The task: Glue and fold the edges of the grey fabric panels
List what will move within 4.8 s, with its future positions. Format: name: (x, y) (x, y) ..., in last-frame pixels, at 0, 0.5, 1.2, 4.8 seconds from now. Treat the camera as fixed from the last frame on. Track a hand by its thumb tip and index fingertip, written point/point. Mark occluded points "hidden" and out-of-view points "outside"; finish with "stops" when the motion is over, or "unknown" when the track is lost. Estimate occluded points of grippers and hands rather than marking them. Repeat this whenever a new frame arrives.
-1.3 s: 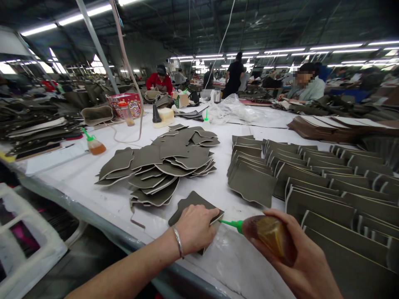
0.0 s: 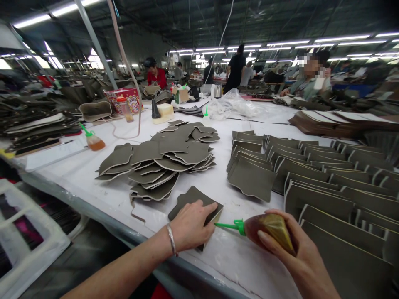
amber glue bottle with green nozzle: (268, 233) (260, 251) (265, 243) hidden
grey fabric panel: (195, 210) (194, 210) (196, 211) (249, 204)
left hand: (211, 222)/(219, 206) (210, 221)/(218, 204) (210, 222)/(218, 205) (179, 245)/(197, 236)
right hand: (260, 232)/(266, 216) (255, 248)/(259, 228) (259, 241)/(265, 224) unknown

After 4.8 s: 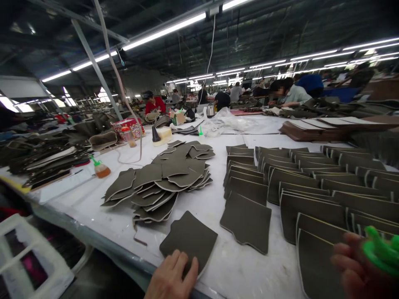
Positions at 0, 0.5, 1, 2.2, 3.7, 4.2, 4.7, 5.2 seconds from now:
amber glue bottle with green nozzle: hidden hidden (299, 258) (252, 253) (253, 251) (250, 271) (251, 270) (252, 265)
left hand: (180, 268)/(197, 257) (199, 271)/(203, 251) (195, 253)/(201, 243) (195, 251)/(206, 235) (197, 253)/(207, 234) (199, 253)/(206, 232) stops

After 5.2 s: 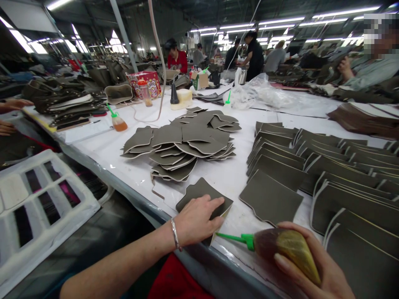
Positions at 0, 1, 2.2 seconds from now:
amber glue bottle with green nozzle: (282, 244) (285, 237) (289, 236)

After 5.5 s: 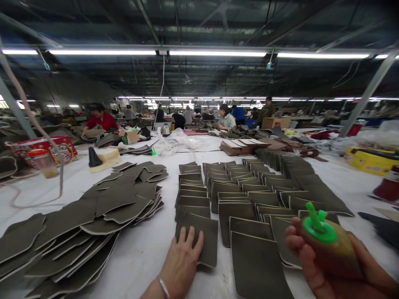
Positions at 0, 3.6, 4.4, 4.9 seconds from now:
amber glue bottle with green nozzle: hidden hidden (230, 261) (182, 266)
grey fabric panel: (197, 238) (186, 238) stops
grey fabric panel: hidden (116, 297) (114, 290) (120, 281)
left hand: (191, 258)/(203, 235) (138, 292)/(137, 273) (131, 287)/(144, 267) (138, 275)/(147, 272)

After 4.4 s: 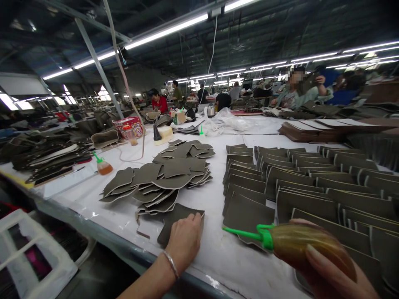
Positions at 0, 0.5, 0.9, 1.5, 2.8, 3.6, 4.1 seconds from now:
amber glue bottle with green nozzle: (302, 248) (243, 230) (232, 225) (237, 222) (230, 248) (235, 240) (238, 232)
right hand: (300, 250)/(297, 225) (236, 231)/(245, 211) (224, 226)/(230, 208) (230, 223)/(237, 208) (226, 240)/(233, 225) (230, 239)/(236, 222) (232, 233)/(238, 215)

